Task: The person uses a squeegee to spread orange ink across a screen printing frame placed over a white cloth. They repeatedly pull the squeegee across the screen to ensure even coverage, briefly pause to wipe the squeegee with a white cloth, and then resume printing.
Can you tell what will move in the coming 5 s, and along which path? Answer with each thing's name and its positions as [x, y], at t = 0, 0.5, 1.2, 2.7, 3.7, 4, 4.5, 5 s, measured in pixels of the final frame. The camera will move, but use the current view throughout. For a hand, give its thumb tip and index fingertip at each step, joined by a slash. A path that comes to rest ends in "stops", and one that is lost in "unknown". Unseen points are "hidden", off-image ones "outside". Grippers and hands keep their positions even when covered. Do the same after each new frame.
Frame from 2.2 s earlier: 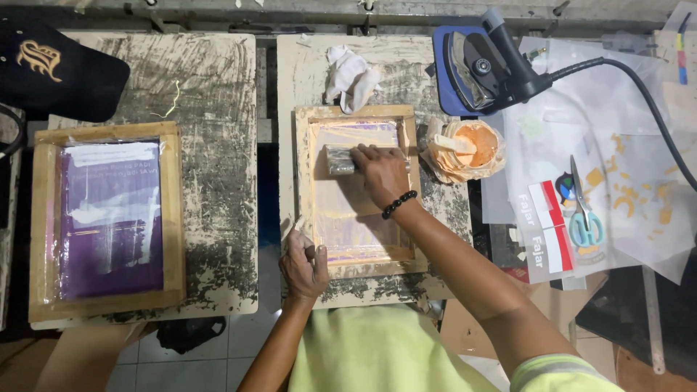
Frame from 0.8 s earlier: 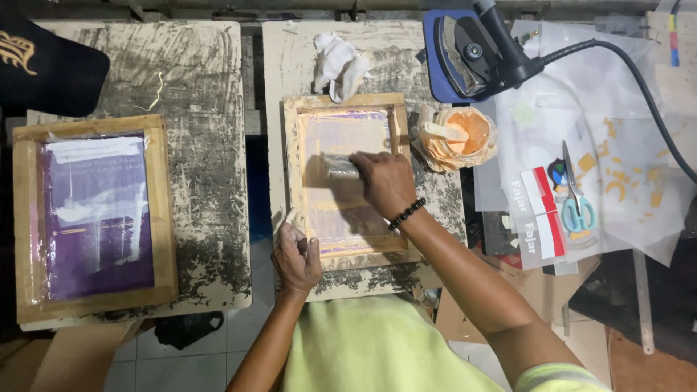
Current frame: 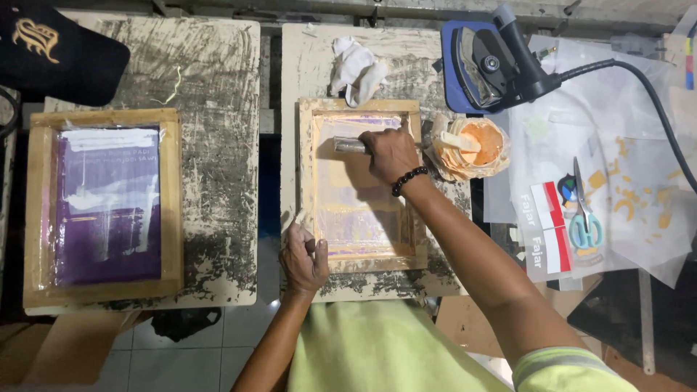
small squeegee with dark handle: [357, 145] [370, 192] [394, 202] [405, 218] [446, 229] [436, 219] [426, 222] [425, 229]
left hand: [321, 240]/[302, 217] [321, 242]/[309, 221] [340, 278]/[366, 241] [320, 198]/[356, 179] [351, 194]/[363, 153] [350, 185]/[350, 183] [335, 248]/[363, 222] [344, 269]/[381, 251]
right hand: [375, 151]/[371, 150] [380, 210]/[377, 191] [398, 200]/[411, 185] [410, 215]/[407, 204] [448, 226]/[443, 209] [443, 218]/[442, 197] [421, 232]/[446, 224] [421, 248]/[438, 230]

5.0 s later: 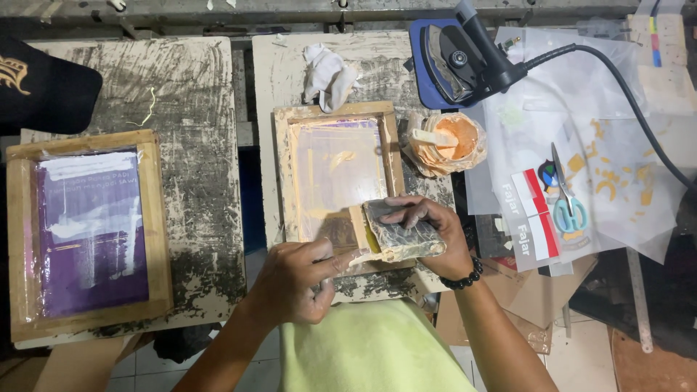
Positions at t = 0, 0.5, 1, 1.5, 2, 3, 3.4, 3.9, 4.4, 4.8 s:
small squeegee with dark handle: [396, 231] [397, 230] [421, 213] [429, 214] [390, 208] [388, 207] [402, 183] [392, 192] [391, 189] [393, 186]
left hand: [324, 277]/[357, 256] [319, 246]/[353, 228] [336, 224]/[354, 184] [337, 224]/[344, 175] [316, 217]/[315, 187] [292, 267]/[263, 247] [272, 244]/[255, 224] [281, 249]/[262, 228] [282, 249]/[258, 233] [316, 261]/[289, 234]
right hand: [394, 250]/[410, 230] [396, 235]/[411, 229] [415, 225]/[438, 213] [413, 223]/[433, 209] [377, 203]/[396, 188] [395, 232]/[401, 233] [407, 207]/[425, 219] [404, 212]/[422, 232] [420, 240]/[419, 219] [421, 228]/[421, 213]

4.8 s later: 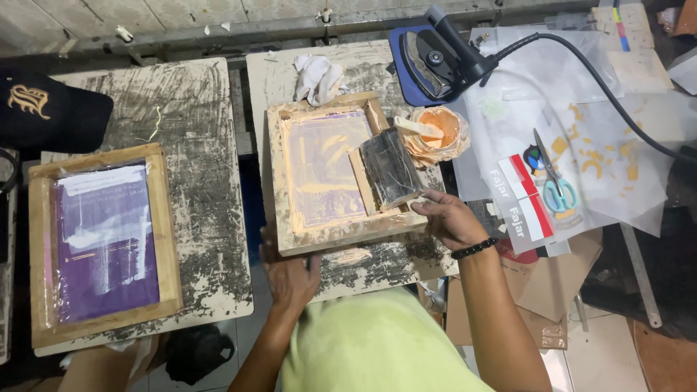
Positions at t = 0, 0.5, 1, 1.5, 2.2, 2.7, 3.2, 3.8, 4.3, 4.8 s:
small squeegee with dark handle: [386, 171] [386, 167] [386, 165] [385, 164] [385, 163] [387, 162] [388, 175] [380, 197] stops
left hand: [319, 251]/[293, 228] [355, 256]/[326, 255] [370, 267]/[354, 251] [353, 246]/[332, 249] [355, 250]/[337, 246] [362, 265]/[356, 245] [281, 315]/[288, 295] [335, 183]/[322, 155] [329, 168]/[328, 143] [316, 171]/[315, 156]
right hand: [414, 206]/[414, 194] [419, 203]/[415, 192] [422, 201]/[417, 191] [418, 199]/[417, 190] [417, 197]/[418, 188] [419, 197]/[419, 187] [417, 212]/[414, 195] [402, 232]/[405, 214] [406, 231]/[407, 213] [411, 234]/[409, 211]

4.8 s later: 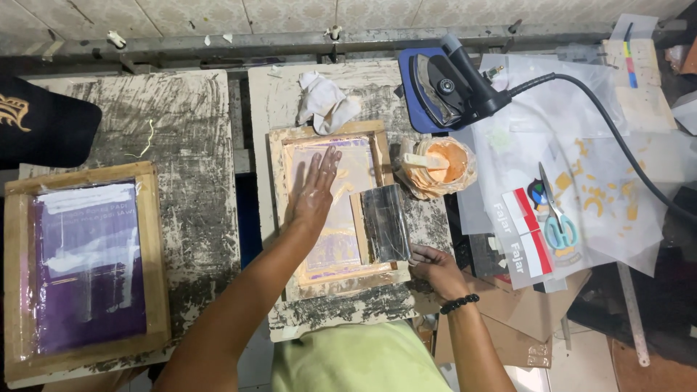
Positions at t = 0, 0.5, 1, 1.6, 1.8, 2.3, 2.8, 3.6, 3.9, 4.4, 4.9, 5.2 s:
white ink-stained rag: [327, 102] [327, 102] [327, 102] [319, 84] [314, 83] [360, 148] [396, 187] [367, 230] [374, 255] [351, 252] [400, 252] [393, 252]
left hand: [315, 200]/[315, 183] [315, 204]/[319, 190] [304, 170]/[306, 158] [263, 77]/[281, 83] [276, 65]/[314, 58] [363, 154]/[365, 151] [394, 218]/[406, 205] [282, 270]/[360, 215] [356, 357]/[370, 260] [358, 240]/[345, 237] [385, 264]/[383, 271] [380, 256]/[392, 247]
right hand: [412, 270]/[410, 245] [428, 261]/[426, 242] [358, 181]/[360, 159] [335, 100]/[329, 78] [312, 73]/[303, 26] [358, 121]/[362, 139] [371, 157]/[386, 182] [360, 211]/[377, 183] [374, 211]/[377, 221] [357, 235]/[341, 202] [395, 215]/[387, 212] [375, 251]/[382, 199]

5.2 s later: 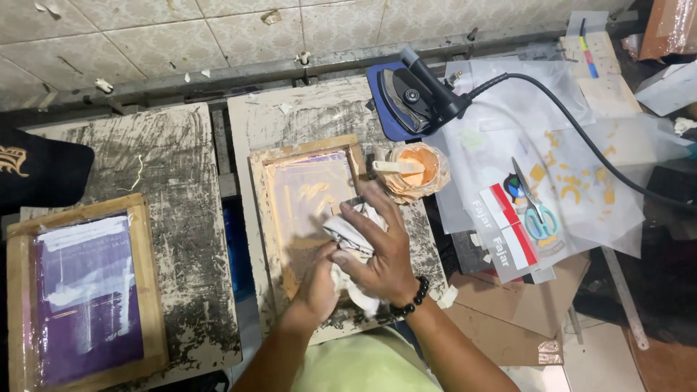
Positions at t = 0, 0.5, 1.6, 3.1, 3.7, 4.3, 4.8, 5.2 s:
small squeegee with dark handle: [352, 209] [352, 209] [352, 209] [352, 209] [352, 209] [352, 209] [352, 209] [343, 226]
white ink-stained rag: [355, 253] [368, 245] [362, 221] [365, 281] [354, 252] [327, 178] [290, 113] [303, 111]
left hand: [350, 259]/[363, 250] [388, 302]/[390, 250] [332, 241]/[279, 150] [318, 333]/[290, 329] [355, 282]/[337, 288] [345, 249]/[328, 212] [289, 274]/[283, 241] [269, 270]/[257, 255]
right hand: [335, 252]/[338, 204] [371, 192]/[372, 221] [359, 211]/[353, 203] [374, 261]/[369, 242] [353, 213]/[338, 211] [297, 177]/[306, 185] [315, 127]/[287, 85] [363, 230]/[392, 213]

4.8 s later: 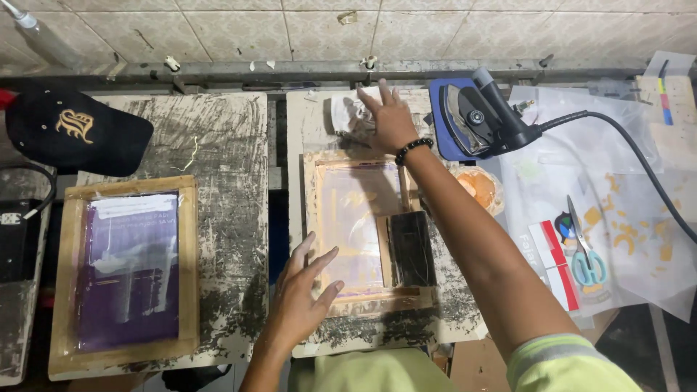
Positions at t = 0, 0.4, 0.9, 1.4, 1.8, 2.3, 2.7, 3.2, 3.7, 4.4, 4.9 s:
small squeegee with dark handle: [405, 249] [405, 247] [393, 254] [359, 191] [356, 204] [355, 193] [354, 217] [353, 196] [356, 216] [352, 199] [348, 218]
left hand: [340, 285]/[335, 249] [314, 274]/[303, 257] [319, 279]/[311, 257] [320, 278]/[309, 256] stops
right hand: [377, 136]/[357, 90] [413, 250]/[443, 236] [391, 247]/[405, 245] [374, 196]/[373, 191] [373, 203]/[373, 201] [374, 193]/[369, 192] [373, 218]/[369, 216] [373, 196]/[366, 196] [374, 217]/[369, 216] [372, 201]/[366, 200] [361, 221]/[354, 216]

